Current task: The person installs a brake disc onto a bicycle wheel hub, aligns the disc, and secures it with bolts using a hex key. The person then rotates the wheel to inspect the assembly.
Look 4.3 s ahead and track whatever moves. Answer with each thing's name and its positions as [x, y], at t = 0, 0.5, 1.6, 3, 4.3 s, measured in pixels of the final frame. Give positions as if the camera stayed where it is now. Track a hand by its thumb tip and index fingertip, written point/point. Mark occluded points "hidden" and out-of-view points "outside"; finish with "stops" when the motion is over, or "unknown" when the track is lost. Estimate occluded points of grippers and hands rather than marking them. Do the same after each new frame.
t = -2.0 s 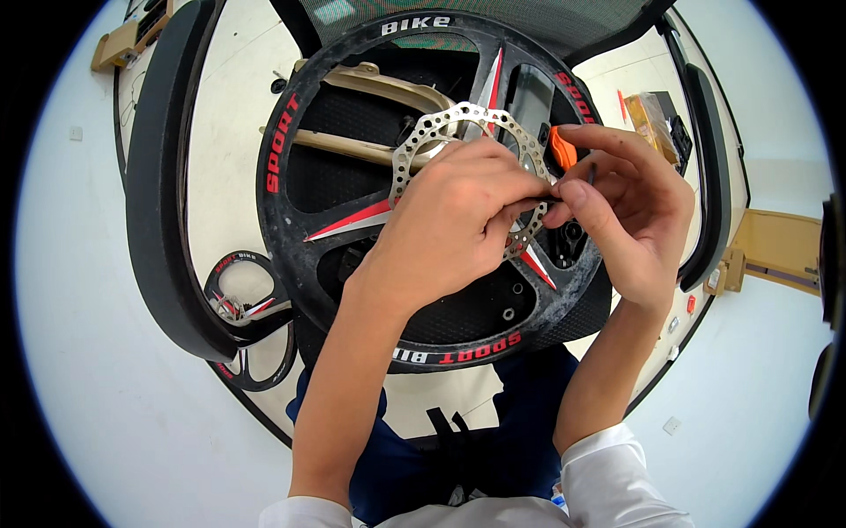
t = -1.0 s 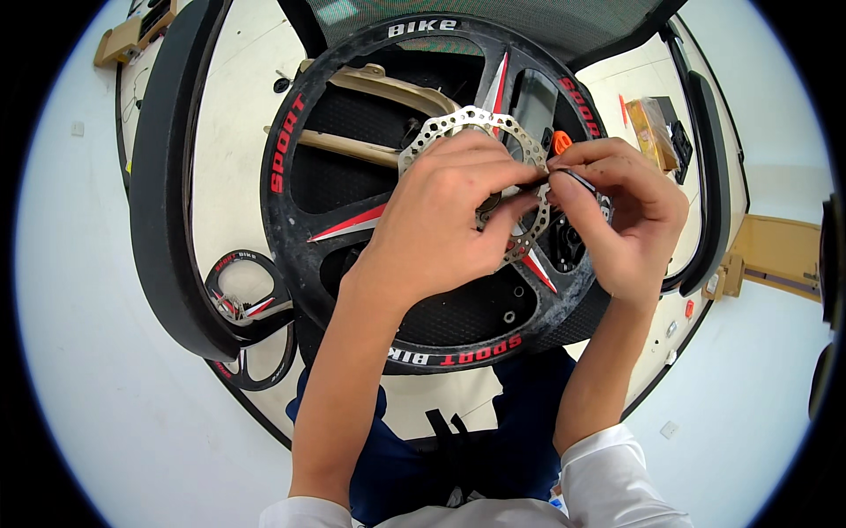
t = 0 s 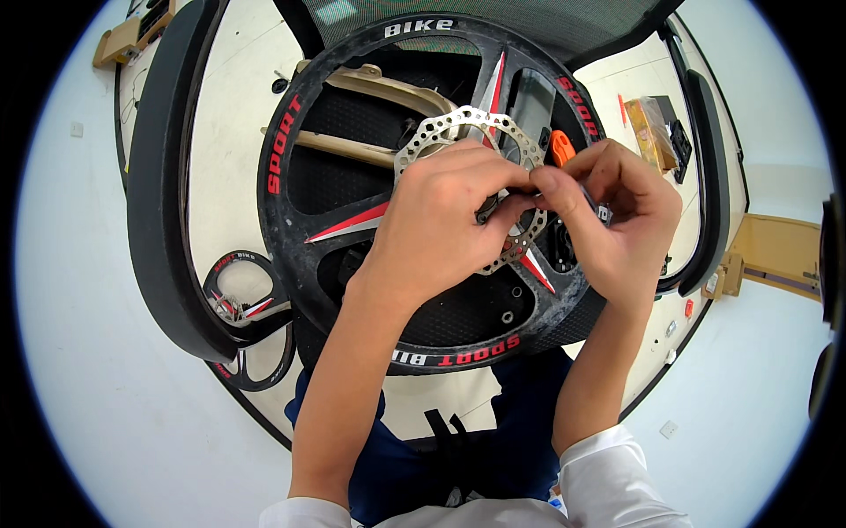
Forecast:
black hex key: [526, 193] [547, 197] [540, 209] [522, 198] [524, 179]
left hand: [507, 201]/[523, 180] [506, 207]/[527, 187] [507, 214]/[517, 196] [429, 133]/[417, 108] [426, 134]/[431, 121]
right hand: [538, 184]/[578, 183] [561, 192]/[572, 175] [590, 243]/[544, 211] [521, 174]/[527, 175] [527, 185]/[522, 168]

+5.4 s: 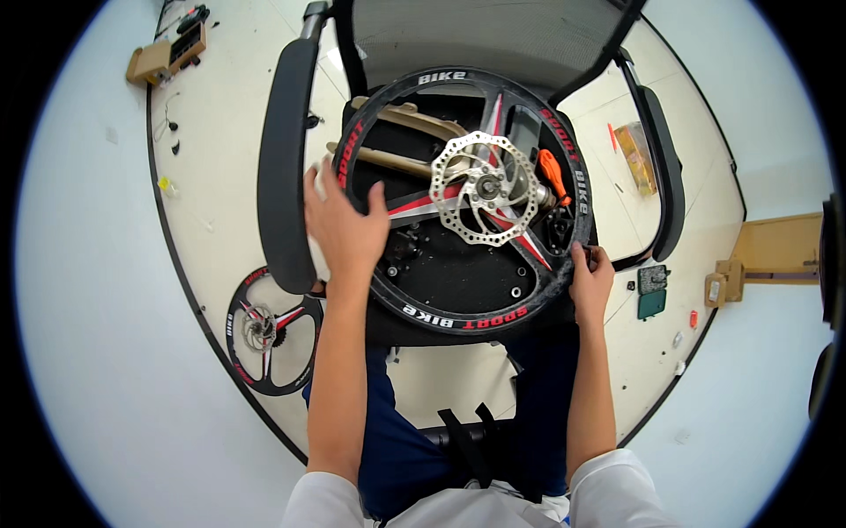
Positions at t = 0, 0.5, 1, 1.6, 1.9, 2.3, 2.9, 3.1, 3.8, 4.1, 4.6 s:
black three-spoke bicycle wheel with brake disc: [465, 197] [477, 184] [533, 202] [581, 268] [565, 283] [549, 287] [602, 282] [611, 287] [520, 287] [497, 286] [500, 285]
left hand: [374, 186]/[323, 160] [376, 161]/[337, 151] [748, 301]/[750, 209] [732, 332]/[725, 237] [708, 353]/[705, 262] [691, 366]/[684, 273] [714, 344]/[707, 266] [722, 369]/[744, 314] [648, 392]/[633, 274] [531, 402]/[442, 248] [490, 420]/[359, 243]
right hand: [573, 244]/[578, 254] [558, 240]/[563, 241] [506, 267]/[491, 270] [566, 261]/[546, 276] [577, 245]/[563, 255] [569, 245]/[553, 267] [587, 246]/[576, 255] [598, 251]/[586, 259] [570, 256]/[561, 247] [553, 272]/[554, 251] [555, 274]/[552, 255]

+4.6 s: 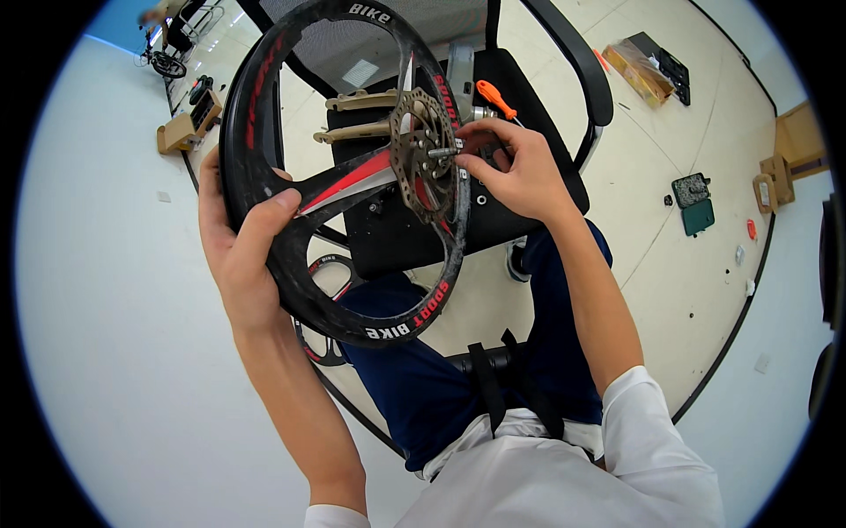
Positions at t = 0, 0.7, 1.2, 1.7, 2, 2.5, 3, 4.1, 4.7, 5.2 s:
left hand: [287, 190]/[246, 142] [315, 199]/[266, 140] [314, 199]/[262, 144] [330, 199]/[274, 137] [330, 199]/[275, 137] [328, 203]/[272, 141] [328, 202]/[273, 143] [313, 212]/[261, 154] [313, 218]/[260, 159] [345, 223]/[284, 157]
right hand: [459, 156]/[461, 145] [466, 156]/[469, 150] [470, 155]/[471, 151] [473, 149]/[475, 158] [477, 147]/[479, 152] [473, 155]/[477, 155] [470, 152]/[473, 154] [463, 155]/[471, 157] [462, 156]/[468, 159] [469, 144]/[476, 166]

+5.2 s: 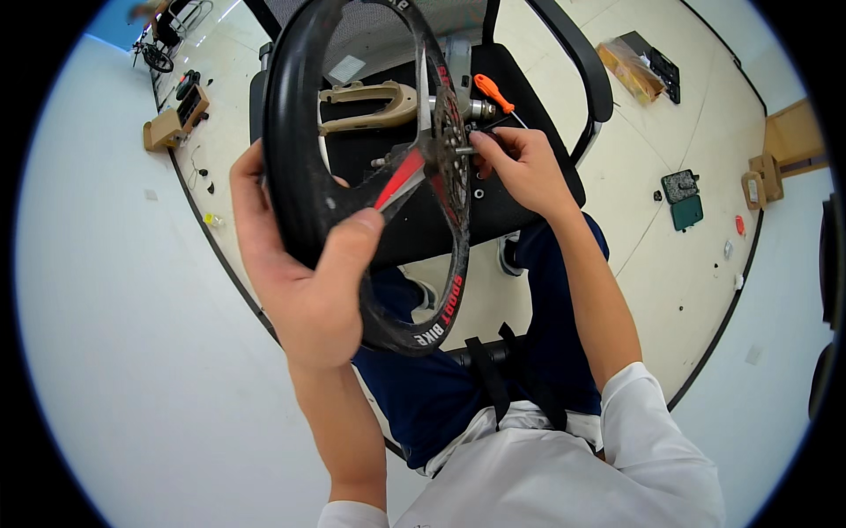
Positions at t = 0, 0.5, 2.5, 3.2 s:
black three-spoke bicycle wheel with brake disc: [403, 161] [400, 162] [524, 146] [515, 147]
left hand: [359, 213]/[289, 144] [366, 211]/[300, 137] [461, 172]/[447, 141] [445, 171]/[442, 149]
right hand: [470, 137]/[476, 159] [478, 149]/[484, 153] [560, 139]/[569, 136] [551, 140]/[554, 139]

